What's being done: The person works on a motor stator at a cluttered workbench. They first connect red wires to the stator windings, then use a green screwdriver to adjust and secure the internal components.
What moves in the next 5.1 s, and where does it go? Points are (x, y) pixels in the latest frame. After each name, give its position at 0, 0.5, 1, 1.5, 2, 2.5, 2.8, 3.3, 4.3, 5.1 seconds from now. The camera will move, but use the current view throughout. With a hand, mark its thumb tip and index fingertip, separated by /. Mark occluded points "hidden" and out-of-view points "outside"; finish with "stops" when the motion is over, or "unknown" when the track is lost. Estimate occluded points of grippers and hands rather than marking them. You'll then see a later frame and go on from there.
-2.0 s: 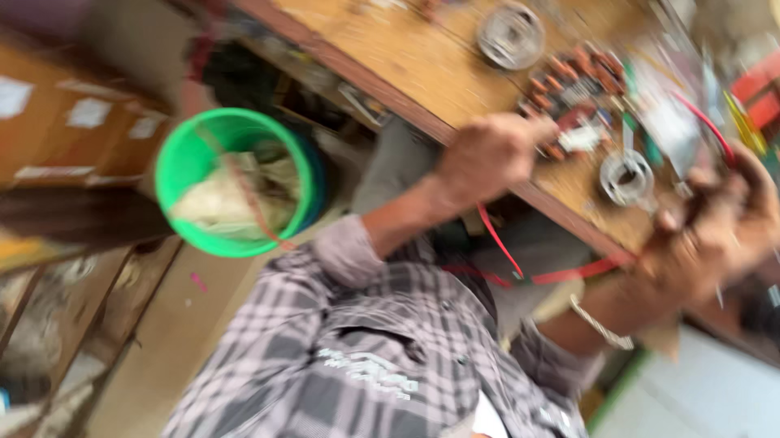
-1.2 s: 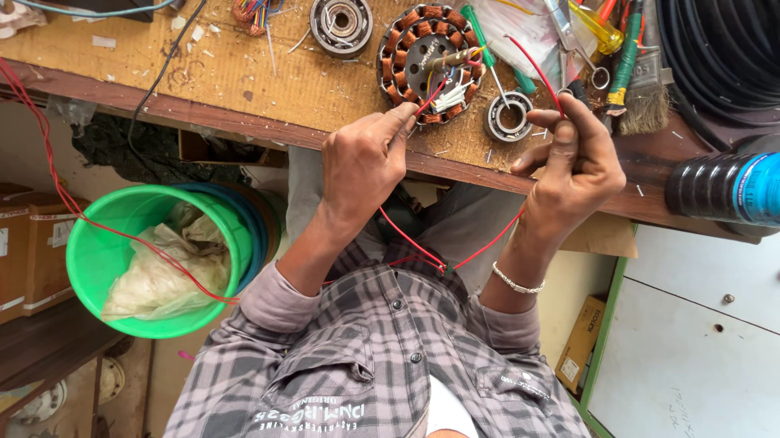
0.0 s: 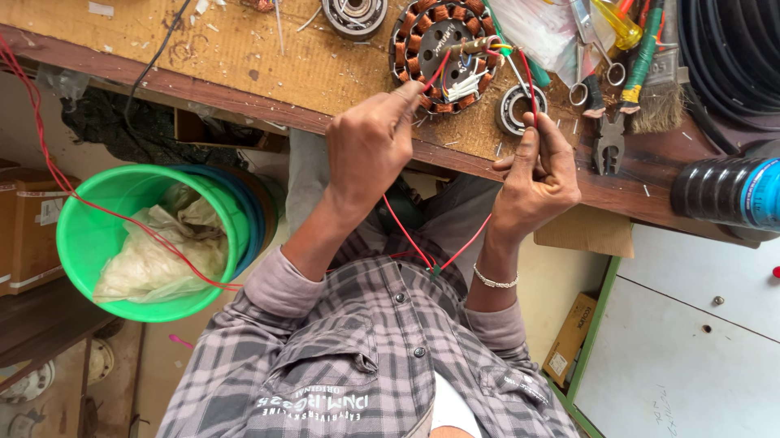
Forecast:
red test lead wire: (385, 198) (383, 196) (373, 183) (375, 182) (377, 184) (363, 185) (361, 187) (363, 183) (363, 193) (363, 193)
red test lead wire: (490, 217) (490, 215) (492, 212) (495, 210) (490, 213) (494, 222) (489, 222) (485, 229) (490, 239) (512, 215)
left hand: (416, 104)/(418, 83) (414, 99)/(413, 79) (404, 90)/(412, 60) (399, 100)/(417, 65) (405, 104)/(424, 69) (392, 94)/(401, 61) (395, 97)/(402, 67) (399, 95)/(404, 67) (397, 103)/(403, 79) (398, 105)/(405, 77)
right hand: (533, 118)/(546, 101) (533, 120)/(544, 104) (531, 117)/(540, 101) (533, 115)/(542, 102) (530, 127)/(536, 118) (532, 144)/(531, 137) (519, 144)/(521, 140) (505, 153)/(508, 146) (513, 166)/(512, 161) (532, 162)/(524, 163)

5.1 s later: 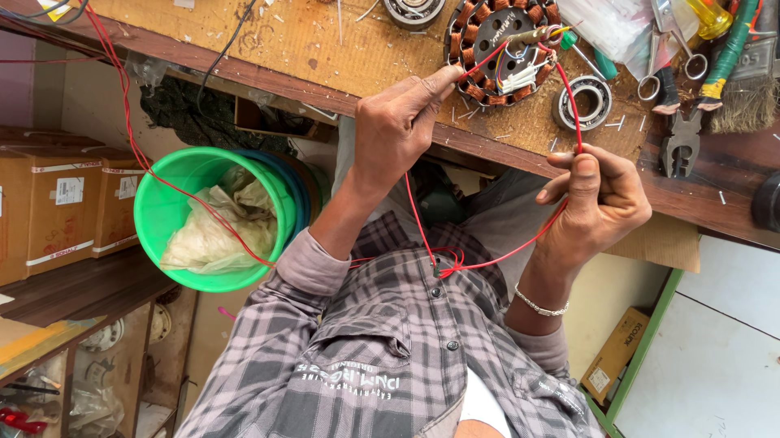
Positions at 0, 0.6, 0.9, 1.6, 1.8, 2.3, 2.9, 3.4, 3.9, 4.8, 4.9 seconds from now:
red test lead wire: (407, 176) (407, 215) (412, 182) (419, 184) (419, 183) (421, 181) (422, 184) (421, 181) (422, 185) (415, 175) (418, 173)
red test lead wire: (561, 209) (614, 226) (612, 223) (583, 200) (548, 212) (535, 198) (541, 196) (544, 192) (548, 192) (618, 204) (620, 201)
left hand: (448, 89)/(458, 60) (450, 133)/(443, 94) (461, 103)/(461, 74) (456, 120)/(470, 91) (456, 120)/(469, 92) (457, 116)/(469, 86) (458, 123)/(476, 94) (455, 116)/(463, 87) (455, 117)/(461, 88) (444, 112)/(455, 85) (445, 111)/(463, 83)
right hand: (588, 154)/(578, 155) (663, 210)/(641, 196) (660, 206)/(641, 190) (629, 147)/(622, 141) (606, 128)/(604, 122) (582, 98)/(589, 82) (583, 112)/(586, 110) (587, 75)/(594, 71) (594, 91)/(597, 87) (692, 175)/(663, 174) (691, 173)/(663, 173)

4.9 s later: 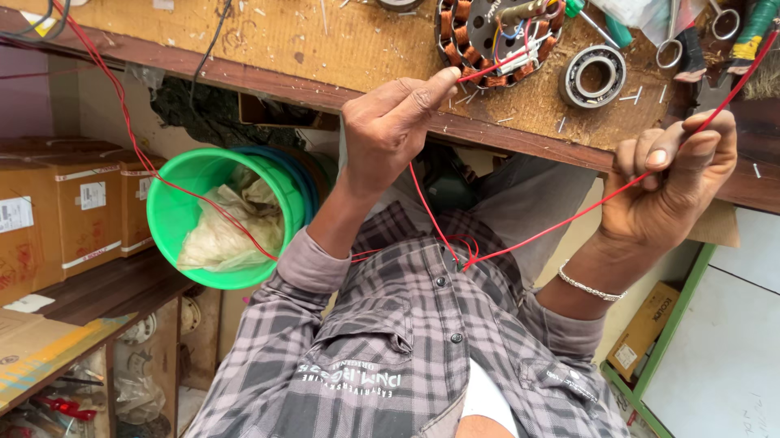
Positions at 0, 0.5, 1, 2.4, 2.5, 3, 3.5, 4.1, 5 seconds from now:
red test lead wire: (411, 167) (412, 166) (410, 170) (406, 168) (407, 167) (403, 165) (402, 167) (398, 183) (496, 211)
red test lead wire: (636, 180) (627, 172) (555, 173) (555, 169) (548, 167) (533, 167) (531, 169) (603, 162) (524, 208)
left hand: (436, 97)/(451, 67) (441, 102)/(453, 76) (439, 105)/(448, 79) (433, 101)/(441, 74) (434, 101)/(441, 73) (430, 100)/(434, 72) (430, 100)/(431, 72) (409, 109)/(407, 93) (506, 132)/(517, 113)
right hand: (718, 145)/(685, 146) (696, 129)/(670, 131) (584, 60)/(588, 73) (557, 58)/(562, 48) (558, 53)/(559, 43) (542, 51)/(543, 41) (530, 58)/(531, 48) (640, 85)/(633, 60) (555, 191)/(561, 177)

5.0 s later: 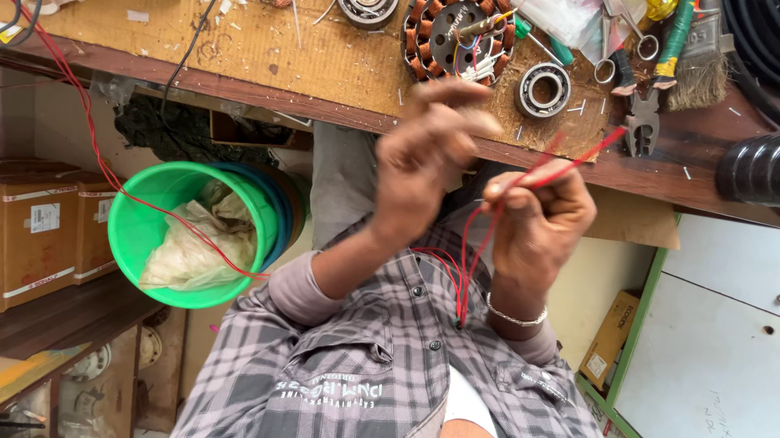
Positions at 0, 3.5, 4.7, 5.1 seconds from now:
copper-wound motor stator: (459, 39) (431, 42) (409, 51) (409, 51)
red test lead wire: (473, 217) hidden (624, 272) (469, 176)
red test lead wire: (497, 213) hidden (650, 288) (485, 151)
left hand: (479, 143)/(487, 126) (368, 6)/outside unknown

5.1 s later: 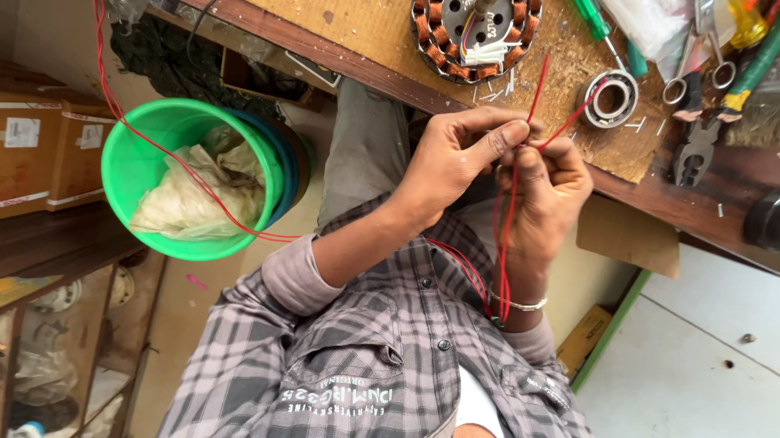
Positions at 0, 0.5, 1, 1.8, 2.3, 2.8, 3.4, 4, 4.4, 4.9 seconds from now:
red test lead wire: (514, 176) (410, 158) (390, 149) (393, 143) (391, 142) (395, 143) (394, 146) (397, 151) (392, 150) (390, 151)
red test lead wire: (536, 151) (605, 215) (630, 216) (533, 184) (526, 187) (557, 178) (552, 187) (556, 187) (567, 185) (533, 190)
left hand: (516, 129)/(531, 123) (428, 74)/(439, 94) (400, 63)/(406, 87) (402, 58)/(403, 89) (402, 59)/(403, 85) (407, 61)/(406, 87) (407, 63)/(408, 89) (408, 64)/(406, 90) stops
right hand: (533, 150)/(538, 151) (689, 170)/(671, 159) (690, 180)/(666, 186) (551, 48)/(565, 32) (550, 57)/(555, 43) (589, 49)/(606, 28) (566, 62)/(573, 46) (586, 72)/(589, 47) (613, 84)/(623, 55) (557, 78)/(567, 48)

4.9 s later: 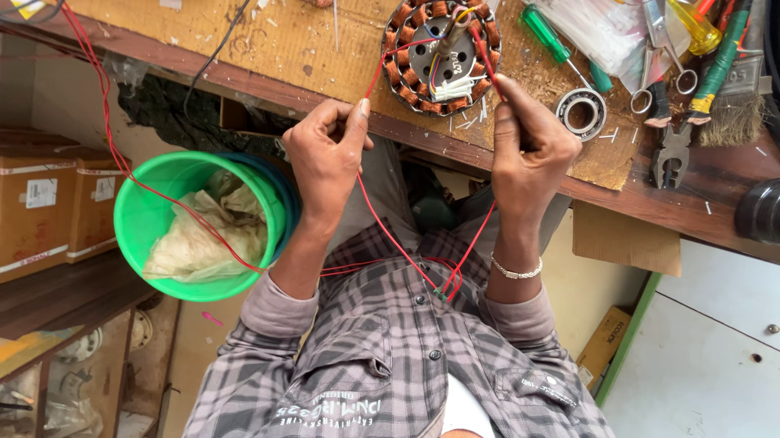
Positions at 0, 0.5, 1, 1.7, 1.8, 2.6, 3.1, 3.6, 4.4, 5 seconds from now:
red test lead wire: (495, 203) (499, 203) (499, 206) (492, 209) (499, 209) (496, 213) (511, 210) (512, 209) (512, 214) (489, 206)
right hand: (503, 99)/(508, 73) (500, 103)/(502, 77) (497, 106)/(497, 79) (488, 111)/(488, 84) (494, 110)/(493, 83) (496, 110)/(495, 86) (504, 114)/(501, 91) (504, 112)/(501, 87) (512, 119)/(509, 95) (487, 97)/(487, 70)

